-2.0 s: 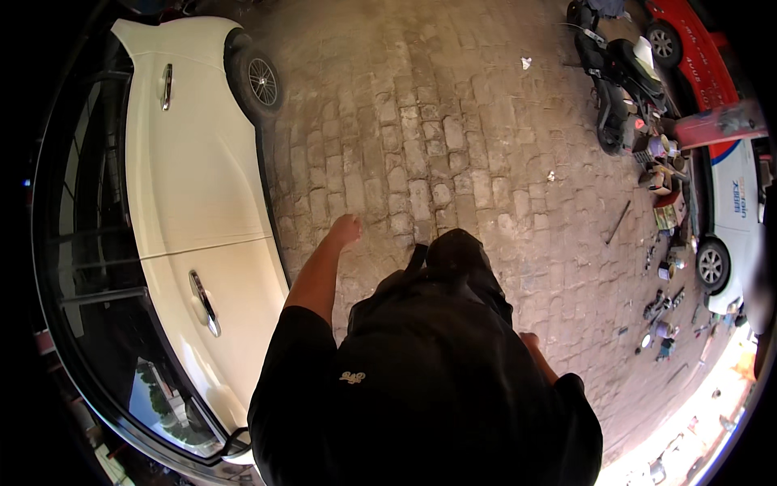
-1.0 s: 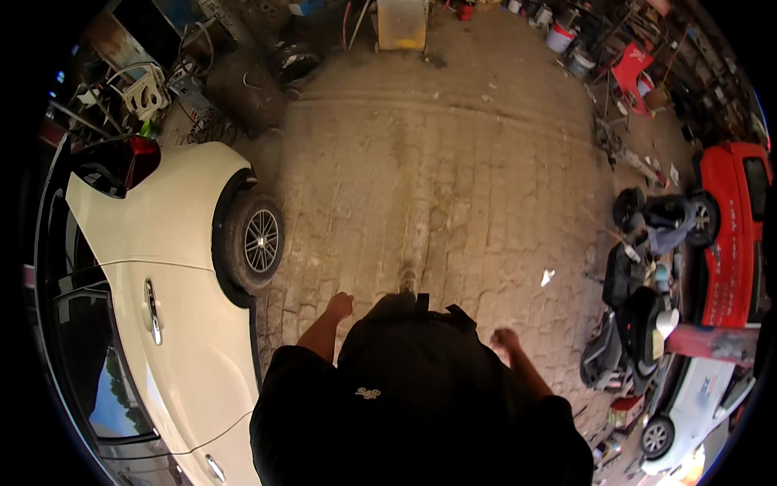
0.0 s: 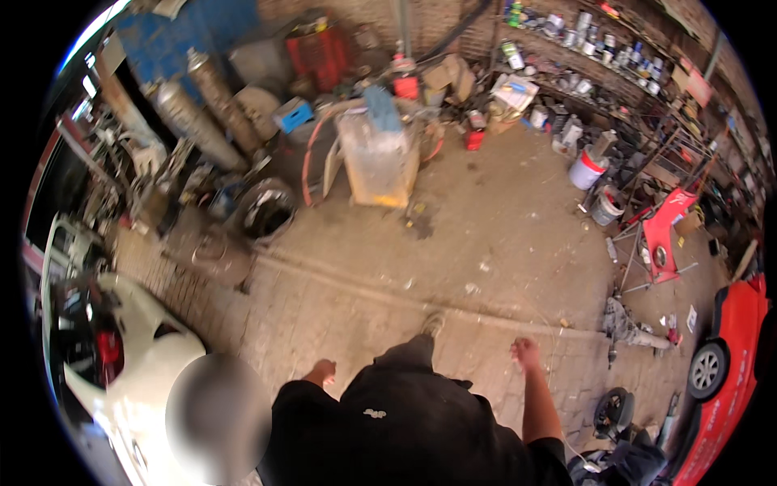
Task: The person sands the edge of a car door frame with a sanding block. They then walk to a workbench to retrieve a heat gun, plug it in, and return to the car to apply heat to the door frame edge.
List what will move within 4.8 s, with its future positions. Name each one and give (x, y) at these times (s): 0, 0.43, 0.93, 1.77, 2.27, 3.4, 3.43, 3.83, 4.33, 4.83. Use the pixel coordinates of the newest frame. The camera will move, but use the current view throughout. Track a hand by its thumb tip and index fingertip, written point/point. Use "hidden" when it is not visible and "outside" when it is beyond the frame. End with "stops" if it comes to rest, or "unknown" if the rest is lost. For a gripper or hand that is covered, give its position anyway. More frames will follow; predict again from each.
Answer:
blue heat gun with black cord: hidden hidden hidden hidden hidden hidden hidden (599, 99) (588, 82) (605, 97)
left hand: (337, 367)/(336, 368) (486, 215)/(480, 218) (456, 199)/(454, 200) (542, 109)/(538, 112) (517, 103)/(513, 105) (602, 92)/(597, 93) (603, 93)/(598, 94) (603, 96)/(599, 98) (583, 79)/(582, 83) (597, 87)/(596, 94)
right hand: (516, 343)/(514, 344) (524, 357)/(520, 363) (588, 198)/(586, 202) (579, 178)/(578, 182) (597, 110)/(595, 112) (557, 114)/(553, 115) (556, 114)/(553, 115) (560, 118)/(556, 120) (570, 143)/(568, 146) (627, 116)/(617, 116)

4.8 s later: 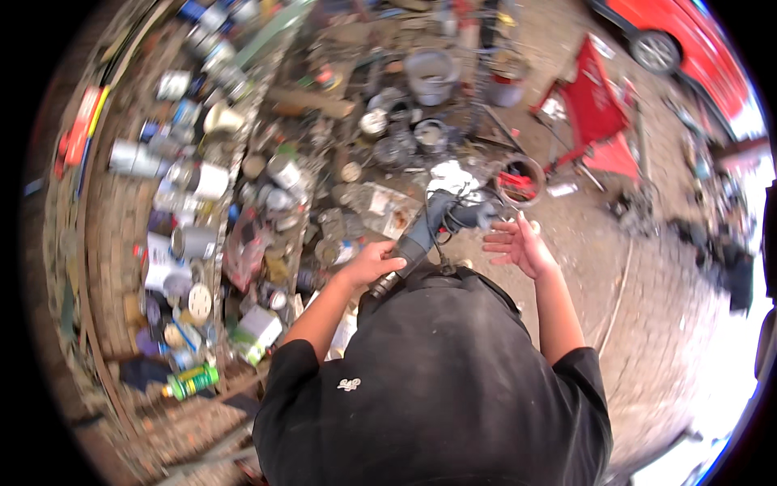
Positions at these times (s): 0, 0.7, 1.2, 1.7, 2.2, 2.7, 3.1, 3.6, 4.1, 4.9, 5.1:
blue heat gun with black cord: (422, 231) (625, 325) (644, 390) (672, 415) (677, 435) (676, 435) (673, 431) (686, 427) (710, 421) hidden hidden
left hand: (403, 262)/(408, 251) (623, 298)/(645, 297) (644, 373)/(644, 382) (670, 404)/(671, 407) (683, 419)/(680, 422) (693, 375)/(692, 371) (704, 337)/(702, 335) (727, 385)/(726, 383) (726, 357)/(725, 356) unknown
right hand: (523, 215)/(496, 225) (610, 340)/(600, 330) (637, 398)/(632, 390) (667, 423)/(666, 413) (677, 434)/(675, 429) (676, 435)/(675, 432) (673, 428)/(672, 427) (690, 422)/(686, 423) (710, 420)/(709, 420) unknown

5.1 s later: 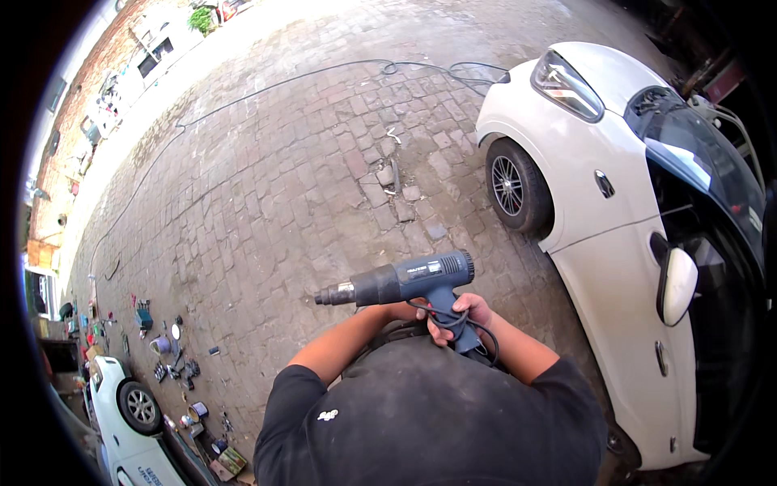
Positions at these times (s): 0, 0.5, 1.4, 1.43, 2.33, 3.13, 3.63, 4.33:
blue heat gun with black cord: (413, 279) (411, 108) outside outside (513, 19) (542, 13) (575, 2) (603, 6)
left hand: (431, 312)/(437, 309) (392, 149)/(398, 146) (372, 9)/(368, 12) (371, 9)/(367, 12) outside outside outside outside
right hand: (463, 307)/(422, 314) (449, 112)/(420, 129) (469, 0)/(471, 0) outside (509, 19)/(516, 24) (549, 13)/(550, 16) (577, 2)/(578, 4) (602, 3)/(601, 6)

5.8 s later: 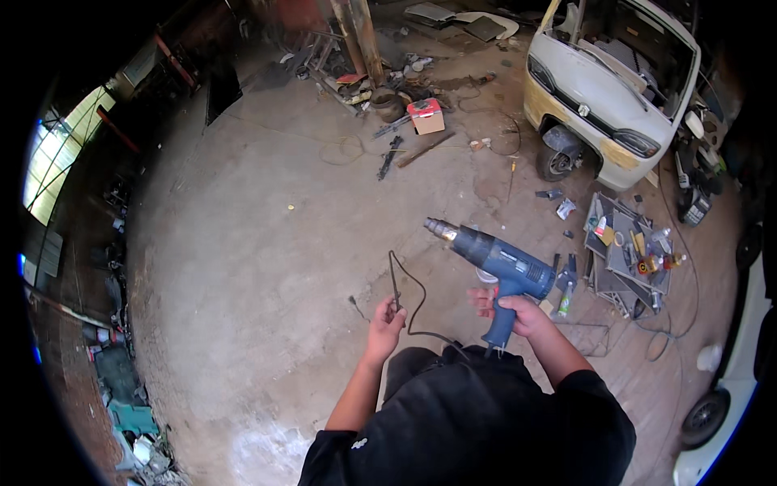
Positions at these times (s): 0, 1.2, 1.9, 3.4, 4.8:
blue heat gun with black cord: (500, 261) (472, 62) (495, 23) (494, 23) (452, 90)
left hand: (406, 314)/(402, 302) (380, 135)/(380, 138) (422, 74)/(423, 75) (499, 58)/(500, 61) (491, 150)/(488, 156)
right hand: (504, 303)/(496, 298) (466, 68)/(464, 71) (484, 29)/(487, 29) (481, 15)/(485, 18) (459, 77)/(456, 83)

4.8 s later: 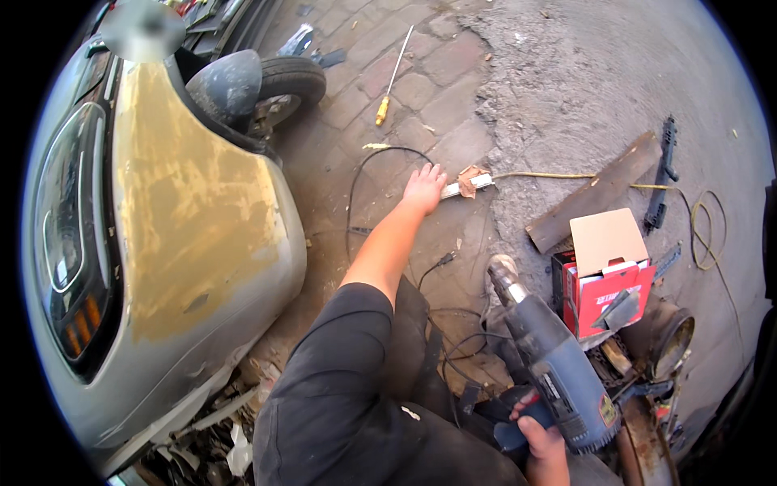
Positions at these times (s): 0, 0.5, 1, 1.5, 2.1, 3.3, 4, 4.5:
blue heat gun with black cord: (556, 364) (558, 402) (543, 404) (568, 433) (546, 415) (540, 397) (556, 369) (549, 264)
white power strip with yellow cable: (467, 186) (477, 216) (477, 221) stops
black power cord with white plug: (370, 154) (376, 174) (376, 155) (384, 155) stops
left hand: (433, 192)/(444, 179) (447, 233)/(454, 216) (443, 210)/(439, 196) (473, 281)/(464, 269) (448, 251)/(444, 244) (449, 221)/(447, 230) (456, 221)/(455, 227) (429, 271)/(425, 274)
right hand: (517, 422)/(528, 396) (508, 438)/(526, 414) (491, 437)/(509, 412) (496, 446)/(522, 417) (486, 438)/(509, 412) (482, 431)/(505, 407) (503, 408)/(522, 384) (507, 309)/(515, 294)

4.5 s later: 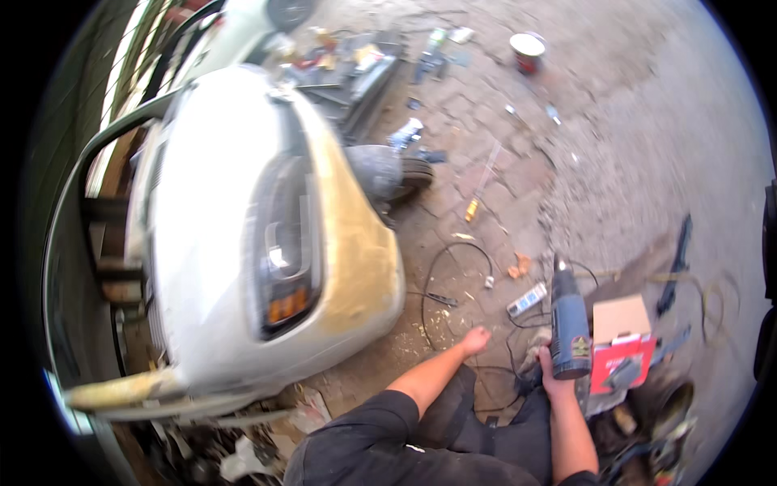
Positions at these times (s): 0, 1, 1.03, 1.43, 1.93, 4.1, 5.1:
blue heat gun with black cord: (569, 326) (163, 470) (152, 467) (144, 477) (138, 454) (132, 460) (148, 485)
left hand: (486, 334)/(483, 337) (139, 435)/(126, 427) (128, 434)/(116, 427) (74, 391)/(70, 383) (74, 396)/(73, 385) unknown
right hand: (540, 353)/(546, 344) outside outside outside (140, 477)/(145, 457) (130, 471)/(142, 467) outside

